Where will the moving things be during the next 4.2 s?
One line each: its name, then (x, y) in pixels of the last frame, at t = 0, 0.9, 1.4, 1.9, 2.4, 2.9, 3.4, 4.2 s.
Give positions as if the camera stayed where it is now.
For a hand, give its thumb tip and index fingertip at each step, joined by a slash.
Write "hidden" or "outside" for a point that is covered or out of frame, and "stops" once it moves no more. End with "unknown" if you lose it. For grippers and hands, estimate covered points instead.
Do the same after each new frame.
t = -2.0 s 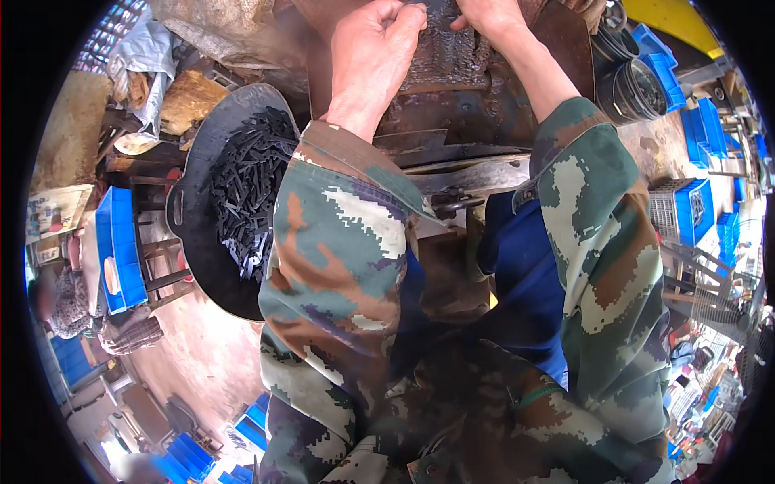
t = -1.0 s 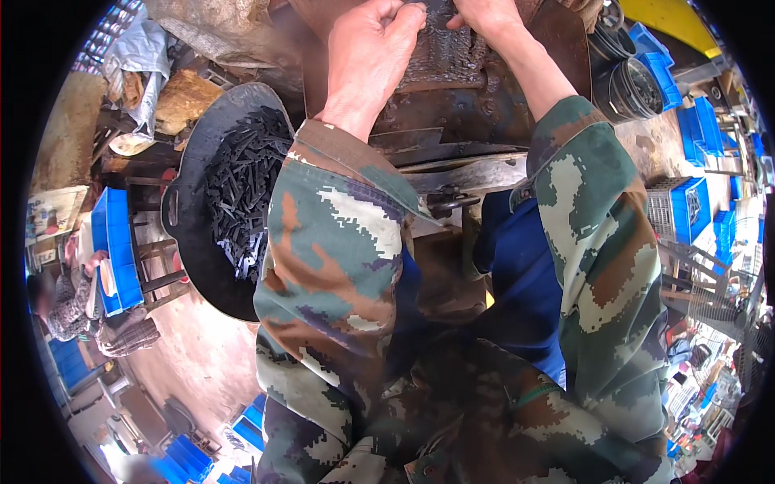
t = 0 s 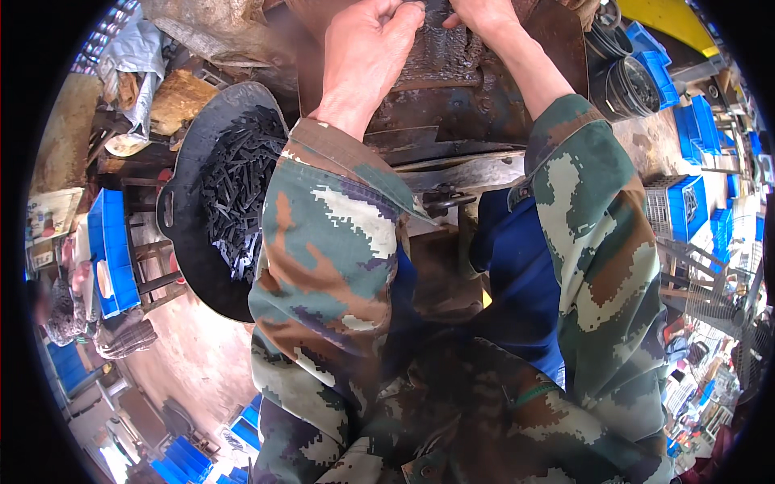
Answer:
steel lever handle: hidden hidden hidden hidden hidden hidden outside (483, 199)
dark steel blade blank: hidden hidden hidden hidden (439, 6) outside outside (403, 64)
small bunch of ground blade blanks: hidden hidden hidden hidden hidden hidden outside (468, 150)
left hand: (415, 8)/(416, 26) (416, 8)/(415, 28) (417, 9)/(419, 18) (417, 8)/(417, 21) (423, 12)/(423, 23) (429, 13)/(419, 26) (387, 0)/(385, 6) (392, 76)/(386, 74)
right hand: outside outside outside outside outside outside (437, 8)/(442, 8) (479, 162)/(454, 144)

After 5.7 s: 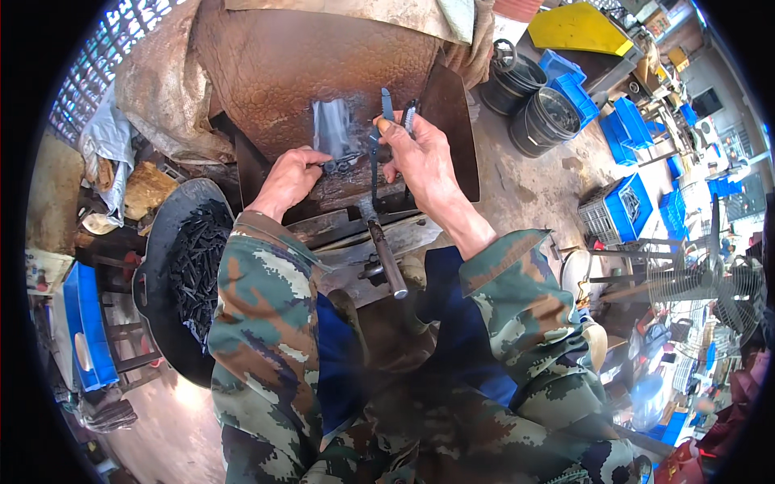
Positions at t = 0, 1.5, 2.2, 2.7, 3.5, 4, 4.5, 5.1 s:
steel lever handle: (386, 258) (389, 222) (341, 40) (343, 42) (341, 44) (349, 39) stops
dark steel blade blank: (339, 161) hidden hidden (291, 111) stops
small bunch of ground blade blanks: (407, 122) hidden (352, 56) (349, 61) (351, 61) (363, 57) (364, 45) (371, 43)
left hand: (319, 171)/(327, 160) (290, 127)/(289, 123) (290, 131)/(292, 124) (218, 168)/(222, 160) (224, 313)/(201, 298) (221, 314)/(219, 314) (178, 311)/(180, 306) (216, 322)/(208, 313)
right hand: (382, 122)/(378, 125) (367, 220)/(369, 195) (329, 67)/(340, 71) (330, 69)/(344, 67) (327, 69)/(340, 67) (337, 65)/(350, 67) (339, 57)/(342, 51) (343, 55)/(346, 49)

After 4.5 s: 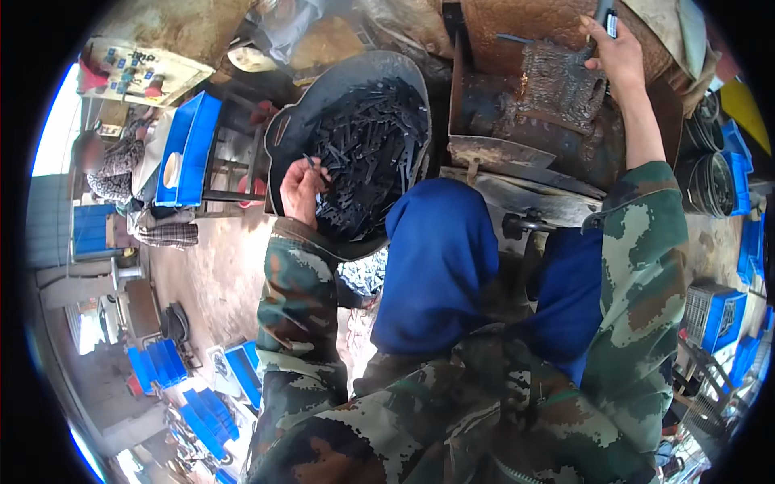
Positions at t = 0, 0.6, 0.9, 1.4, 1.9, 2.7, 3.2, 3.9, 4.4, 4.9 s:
steel lever handle: (602, 15) (607, 15) (607, 15) (611, 13) (604, 12) (602, 11) outside outside outside outside
bunch of dark blade blanks: hidden hidden hidden (323, 190) (309, 186) (512, 10) (518, 8) outside outside (526, 3)
left hand: (313, 166)/(318, 162) (345, 193)/(340, 181) (340, 195)/(341, 178) (349, 221)/(341, 210) (298, 202)/(301, 203) (482, 37)/(492, 28) (512, 29)/(523, 32) (518, 24)/(524, 24) (521, 23)/(528, 28) (532, 24)/(540, 29)
right hand: (587, 20)/(587, 16) (591, 21)/(591, 17) (592, 20)/(592, 19) (593, 20)/(595, 18) (588, 17)/(589, 16) (582, 24)/(591, 28) (567, 20)/(579, 17) (561, 19)/(572, 17) (562, 23)/(573, 23) (570, 20)/(583, 20)

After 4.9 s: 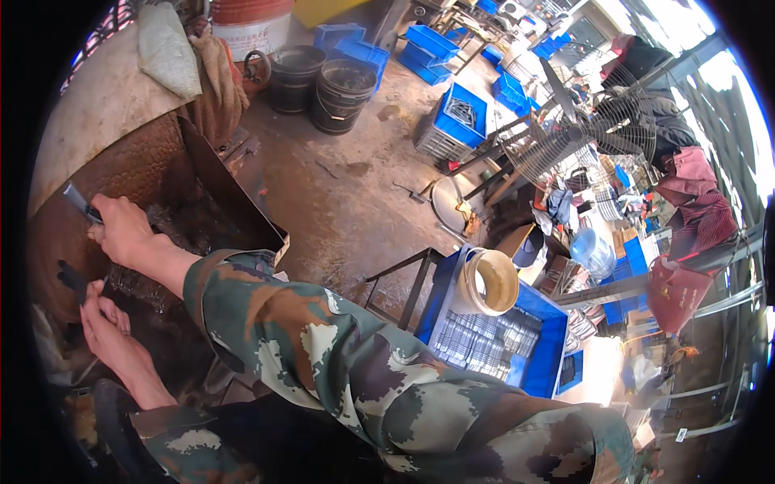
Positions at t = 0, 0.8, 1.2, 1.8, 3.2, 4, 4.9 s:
steel lever handle: (81, 204) (96, 198) (95, 198) (96, 198) (249, 356) stops
dark steel blade blank: (109, 275) (109, 275) (109, 275) (109, 275) (109, 275) (175, 224) (194, 239)
small bunch of ground blade blanks: hidden (116, 207) (116, 205) (117, 202) (202, 275) (172, 233) (206, 242)
bunch of dark blade blanks: (74, 281) (89, 281) (85, 290) (87, 293) (151, 287) (123, 280) (158, 291)
left hand: (89, 289)/(95, 279) (102, 287)/(111, 285) (98, 296)/(105, 292) (96, 298)/(106, 295) (156, 300)/(153, 296) (133, 291)/(144, 286) (155, 314)/(156, 295)
right hand: (97, 233)/(101, 215) (105, 224)/(113, 211) (103, 225)/(111, 215) (104, 224)/(110, 212) (202, 300)/(202, 294) (156, 256)/(160, 260) (175, 220)/(178, 233)

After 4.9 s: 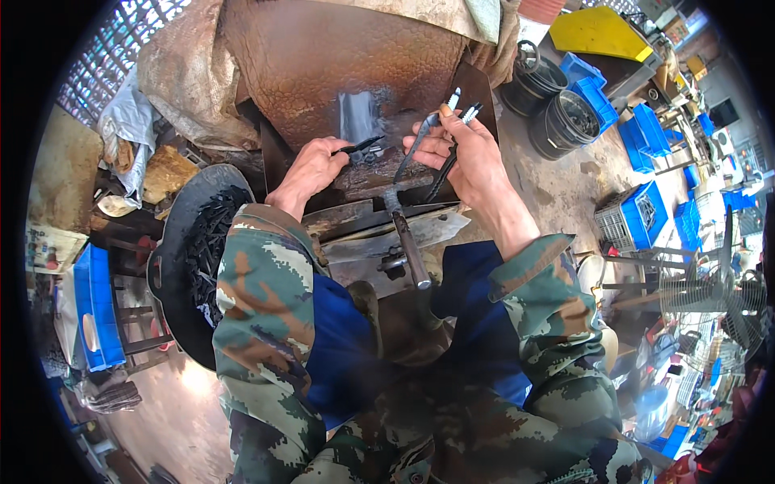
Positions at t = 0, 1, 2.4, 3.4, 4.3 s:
steel lever handle: (411, 250) (411, 250) (372, 47) (364, 38) (363, 38)
small bunch of ground blade blanks: (458, 143) (470, 130) (386, 67) (374, 60) (372, 61)
bunch of dark blade blanks: (360, 145) (358, 127) (311, 102) (325, 108) (326, 109)
left hand: (343, 157)/(353, 147) (347, 138)/(348, 140) (310, 111)/(319, 109) (327, 113)/(332, 117) (329, 115)/(335, 122)
right hand: (447, 107)/(437, 118) (447, 128)/(442, 137) (360, 74)/(373, 79) (354, 66)/(372, 64) (352, 68)/(367, 67)

